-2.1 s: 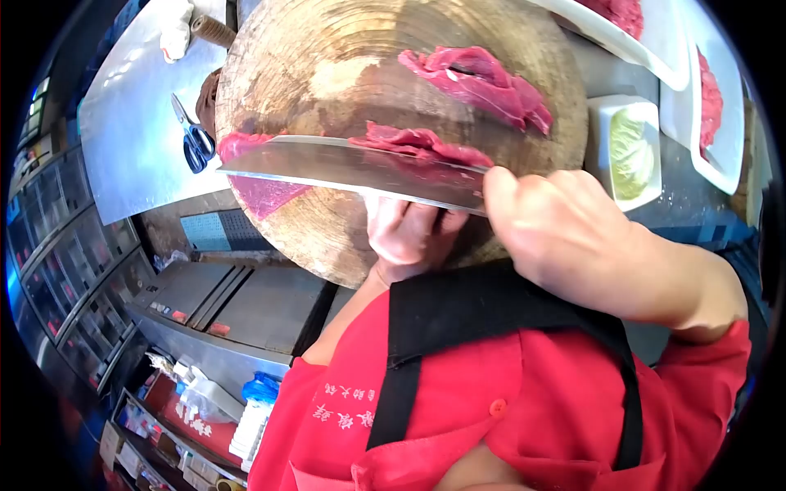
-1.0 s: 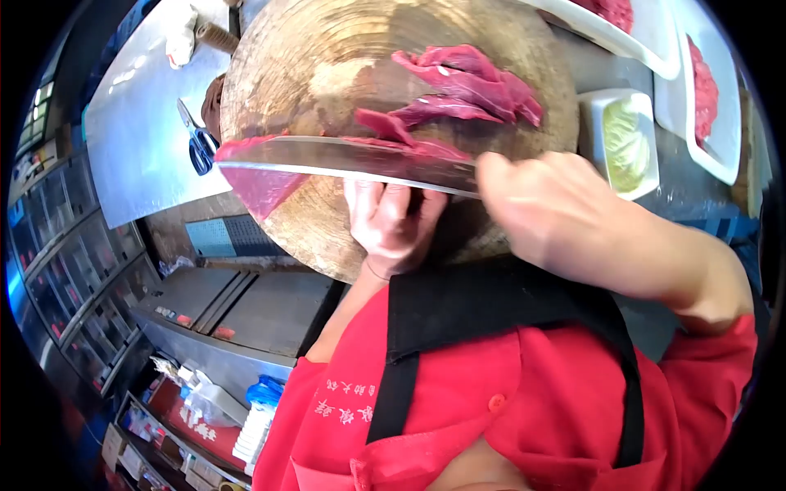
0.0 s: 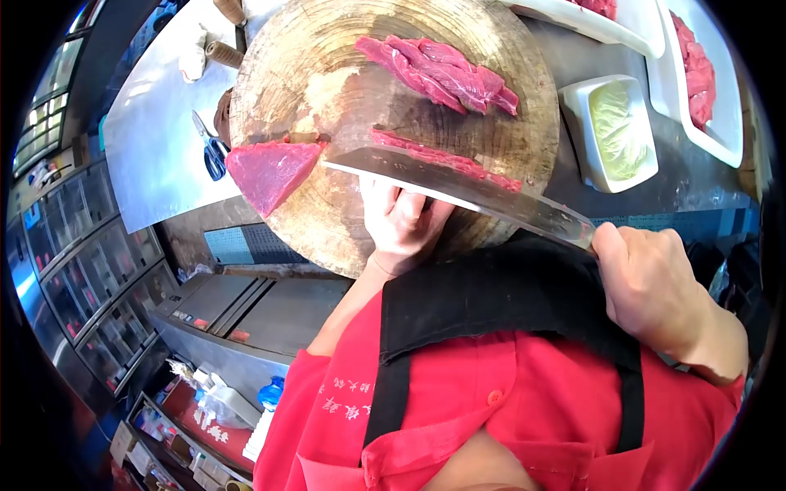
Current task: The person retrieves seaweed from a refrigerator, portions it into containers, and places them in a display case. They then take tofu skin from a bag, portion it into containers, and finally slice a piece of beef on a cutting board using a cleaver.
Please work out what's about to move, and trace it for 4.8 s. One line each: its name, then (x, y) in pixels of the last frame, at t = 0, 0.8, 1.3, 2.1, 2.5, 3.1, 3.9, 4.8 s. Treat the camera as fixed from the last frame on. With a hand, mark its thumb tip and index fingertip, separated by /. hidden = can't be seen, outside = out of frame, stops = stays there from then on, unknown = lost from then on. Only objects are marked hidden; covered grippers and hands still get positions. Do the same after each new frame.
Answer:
steel cleaver: (457, 191) (378, 159) (452, 190) (442, 181) (407, 119) (348, 149) (357, 129) (417, 182)
pile of raw beef slices: (440, 74) (440, 74) (440, 74) (440, 74) (439, 74) (421, 99) (424, 90) (438, 101)
left hand: (442, 186)/(432, 173) (439, 177)/(434, 167) (440, 181)/(430, 171) (429, 182)/(420, 173) (426, 188)/(419, 179) (421, 186)/(414, 173) (417, 192)/(409, 184) (413, 191)/(402, 187)
right hand: (607, 258)/(609, 254) (511, 211)/(520, 206) (596, 268)/(600, 265) (596, 273)/(593, 263) (533, 199)/(532, 186) (484, 201)/(482, 186) (472, 184)/(479, 171) (544, 260)/(555, 258)

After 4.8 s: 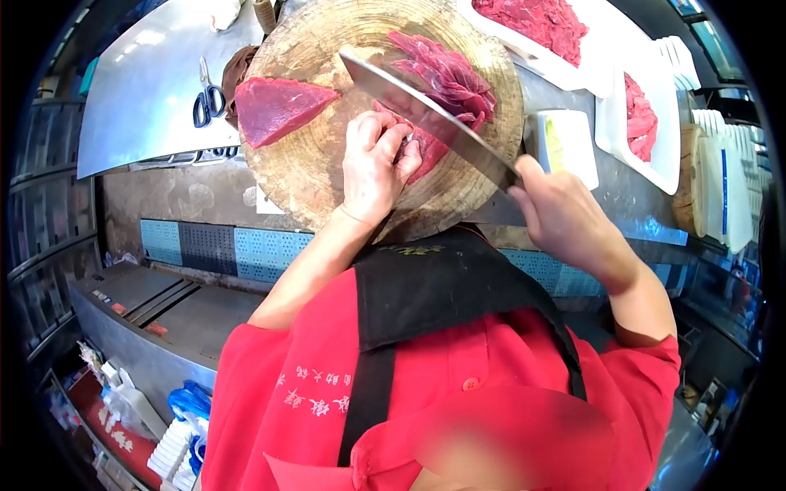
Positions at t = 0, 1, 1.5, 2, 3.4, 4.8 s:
steel cleaver: (430, 115) (424, 122) (415, 114) (403, 68) (399, 86) (414, 128)
small piece of raw beef: (418, 142) (414, 142) (413, 148) (411, 147) (406, 156) (404, 154)
pile of raw beef slices: (447, 79) (447, 79) (447, 79) (452, 72) (444, 81) (441, 95)
left hand: (409, 144)/(407, 130) (409, 146)/(412, 129) (407, 147)/(407, 135) (410, 150)/(411, 138) (403, 153)/(402, 146) (404, 166)/(406, 157)
right hand: (524, 188)/(532, 185) (521, 210)/(523, 194) (498, 193)/(510, 185) (466, 137)/(478, 133) (472, 169)/(478, 159) (497, 220)/(499, 212)

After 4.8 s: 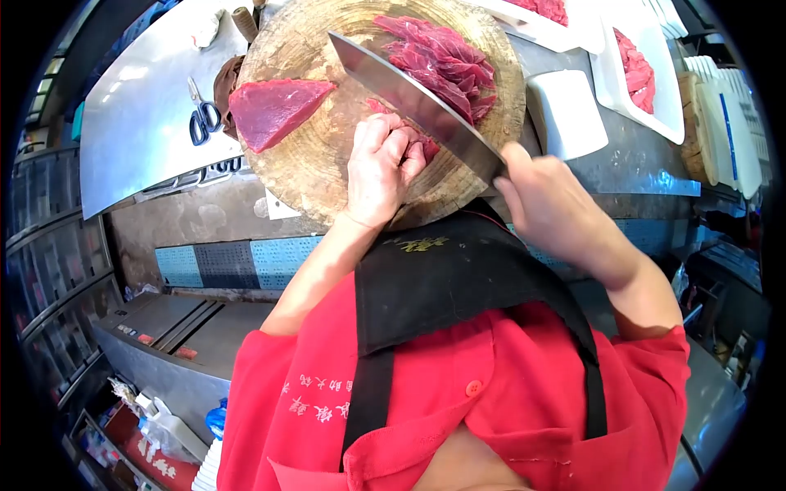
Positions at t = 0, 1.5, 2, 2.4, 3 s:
steel cleaver: (418, 104) (422, 125) (403, 89) (399, 107) (404, 83)
small piece of raw beef: (411, 134) (401, 138) (407, 135) (418, 155) (395, 137)
left hand: (413, 146)/(414, 136) (413, 154)/(415, 141) (414, 153)/(412, 149) (413, 154)/(413, 144) (320, 131)/(310, 115)
right hand: (518, 186)/(518, 177) (515, 203)/(521, 197) (498, 163)/(501, 156) (479, 183)/(491, 176) (490, 160)/(494, 152)

